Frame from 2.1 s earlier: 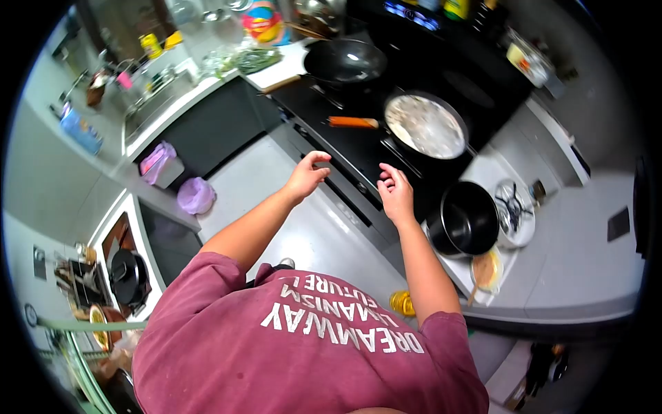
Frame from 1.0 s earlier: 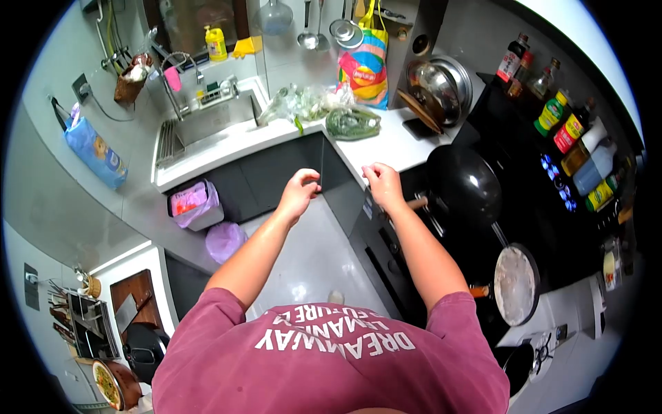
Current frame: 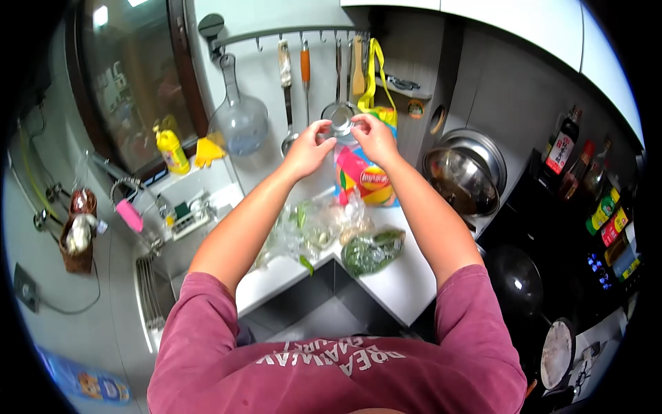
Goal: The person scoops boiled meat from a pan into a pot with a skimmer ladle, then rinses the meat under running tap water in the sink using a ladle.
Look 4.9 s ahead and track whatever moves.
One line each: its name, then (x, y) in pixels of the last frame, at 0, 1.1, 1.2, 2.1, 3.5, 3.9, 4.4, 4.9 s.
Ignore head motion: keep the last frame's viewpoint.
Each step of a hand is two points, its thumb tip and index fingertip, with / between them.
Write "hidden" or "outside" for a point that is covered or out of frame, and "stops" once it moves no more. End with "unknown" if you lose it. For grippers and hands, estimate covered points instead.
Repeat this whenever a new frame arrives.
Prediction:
metal skimmer ladle: (346, 116) (352, 109) (353, 124) (471, 321) (559, 374) (558, 371) (563, 373) (561, 381)
left hand: (334, 140)/(331, 124) (339, 61)/(341, 39) (357, 83)/(358, 64) (478, 363)/(480, 357) (532, 390)/(524, 391) stops
right hand: (353, 132)/(355, 122) (349, 51)/(346, 62) (362, 69)/(357, 78) (480, 373)/(482, 376) (566, 386)/(564, 386) (563, 383)/(561, 387) (560, 394)/(555, 399) (556, 402)/(550, 406)

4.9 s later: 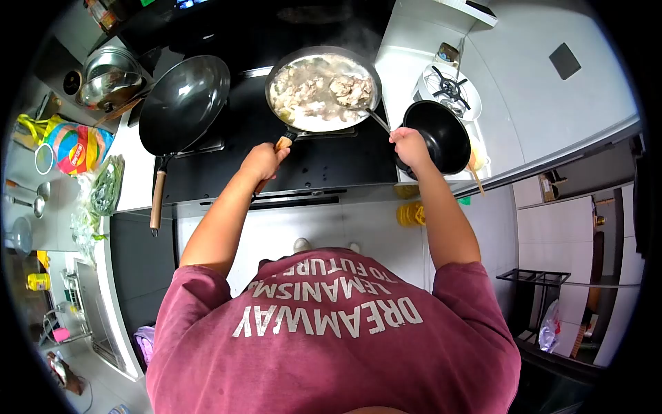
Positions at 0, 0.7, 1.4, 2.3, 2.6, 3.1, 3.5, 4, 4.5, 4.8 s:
metal skimmer ladle: (364, 105) (369, 109) (372, 104) (382, 98) (381, 100) (428, 134) (441, 137) (361, 71) (338, 99) (321, 92)
black inner cooker pot: (434, 139) (434, 139) (434, 139) (414, 130) (413, 128) (420, 129) stops
left hand: (288, 151)/(277, 159) (319, 149)/(316, 143) (391, 157)/(378, 149) (394, 145)/(388, 139) (396, 138)/(381, 139) (385, 155)/(384, 156) (396, 144)/(389, 140) (338, 138)/(339, 138) (290, 150)/(274, 152) (289, 150)/(276, 154)
right hand: (391, 133)/(391, 143) (400, 138)/(400, 146) (404, 135)/(403, 144) (417, 127)/(415, 136) (416, 129)/(415, 139) (455, 162)/(456, 164) (470, 170)/(466, 165) (404, 100)/(402, 96) (368, 107)/(368, 112) (360, 106)/(359, 113)

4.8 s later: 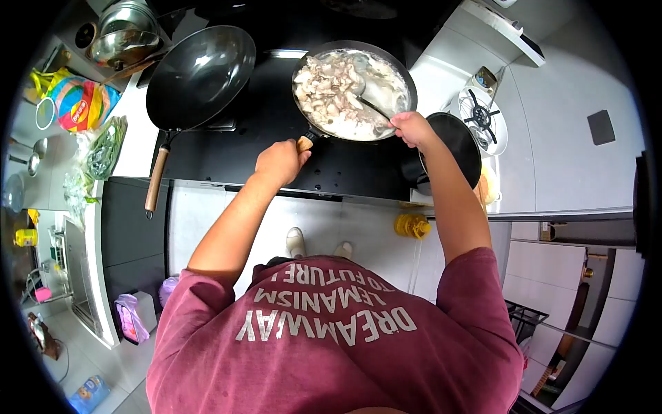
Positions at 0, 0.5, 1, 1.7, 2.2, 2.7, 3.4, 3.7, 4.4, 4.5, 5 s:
metal skimmer ladle: (354, 95) (371, 100) (386, 98) (395, 101) (441, 120) (470, 167) (399, 83) (369, 94) (352, 96) (358, 94) (388, 108)
left hand: (308, 153)/(293, 154) (309, 154)/(291, 154) (309, 154)/(291, 153) (330, 144)/(324, 129) (381, 158)/(382, 150) (419, 183)/(419, 178) (311, 152)/(291, 141) (304, 160)/(287, 156) (304, 160)/(287, 157) (305, 160)/(287, 157) (328, 145)/(321, 131)
right hand: (392, 120)/(389, 127) (408, 134)/(406, 142) (419, 138)/(415, 147) (425, 144)/(420, 152) (465, 171)/(458, 177) (483, 208)/(482, 203) (436, 119)/(436, 119) (394, 108)/(396, 109) (392, 116)/(391, 125) (398, 119)/(395, 128) (419, 141)/(414, 147)

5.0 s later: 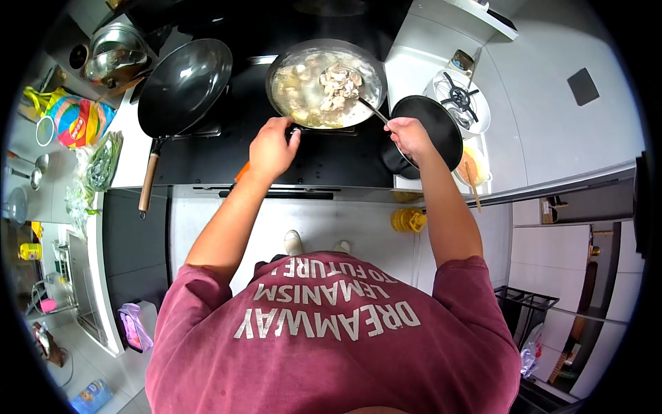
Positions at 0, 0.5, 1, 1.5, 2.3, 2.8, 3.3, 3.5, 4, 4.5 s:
metal skimmer ladle: (355, 94) (361, 86) (360, 86) (363, 90) (447, 140) (371, 78) (363, 97) (338, 109) (339, 83) (350, 92)
left hand: (296, 133)/(289, 121) (311, 135)/(307, 127) (310, 136)/(306, 128) (314, 140)/(311, 132) (384, 160)/(384, 153) (294, 133)/(287, 132) (275, 151)/(260, 154) (275, 152)/(260, 155) (274, 154)/(262, 150) (312, 131)/(309, 125)
right hand: (389, 122)/(385, 129) (395, 116)/(390, 123) (394, 118)/(389, 125) (395, 124)/(389, 130) (476, 181)/(475, 179) (410, 110)/(410, 111) (403, 100)/(401, 104) (368, 112)/(370, 119) (375, 108)/(374, 117) (384, 127)/(382, 136)

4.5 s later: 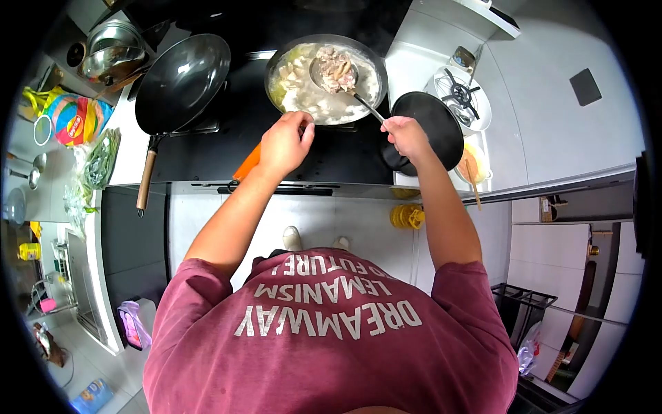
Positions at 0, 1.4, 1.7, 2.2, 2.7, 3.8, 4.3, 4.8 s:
metal skimmer ladle: (350, 88) (375, 102) (376, 106) (407, 99) (450, 133) (358, 103) (327, 108) (339, 100)
left hand: (312, 127)/(308, 121) (335, 142)/(333, 138) (345, 146)/(342, 143) (368, 154)/(365, 152) (391, 165)/(388, 162) (277, 146)/(266, 135) (276, 140)/(266, 131) (318, 131)/(315, 122)
right hand: (385, 123)/(382, 132) (405, 142)/(401, 150) (409, 144)/(404, 152) (439, 146)/(432, 154) (473, 182)/(470, 182) (398, 107)/(397, 112) (375, 124)/(378, 133) (374, 136)/(371, 145)

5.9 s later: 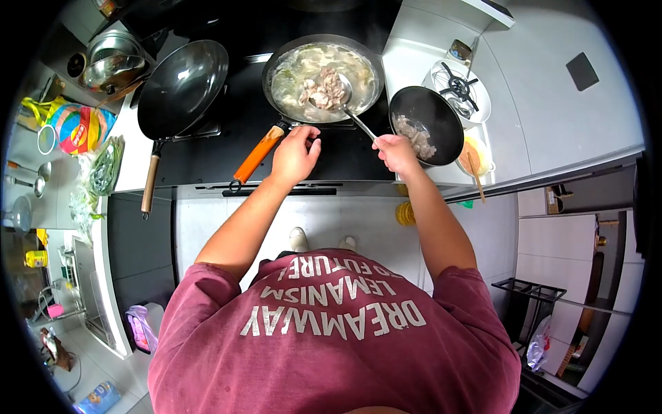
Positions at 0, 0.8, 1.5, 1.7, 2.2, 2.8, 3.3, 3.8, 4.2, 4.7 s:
metal skimmer ladle: (341, 105) (346, 105) (445, 133) (447, 136) (404, 77) (347, 94) (314, 109) (337, 90) (343, 102) (344, 100)
left hand: (318, 142)/(317, 135) (320, 147)/(317, 137) (372, 155)/(372, 147) (390, 161)/(389, 153) (315, 131)/(310, 125) (274, 149)/(263, 143) (272, 149)/(262, 144) (306, 143)/(304, 138) (316, 144)/(315, 137) (315, 145)/(313, 137)
right hand: (376, 139)/(374, 148) (379, 143)/(376, 151) (464, 175)/(463, 178) (474, 176)/(472, 175) (439, 119)/(437, 120) (383, 101)/(383, 107) (361, 122)/(367, 131) (373, 124)/(374, 135) (378, 130)/(378, 141) (380, 134)/(379, 145)

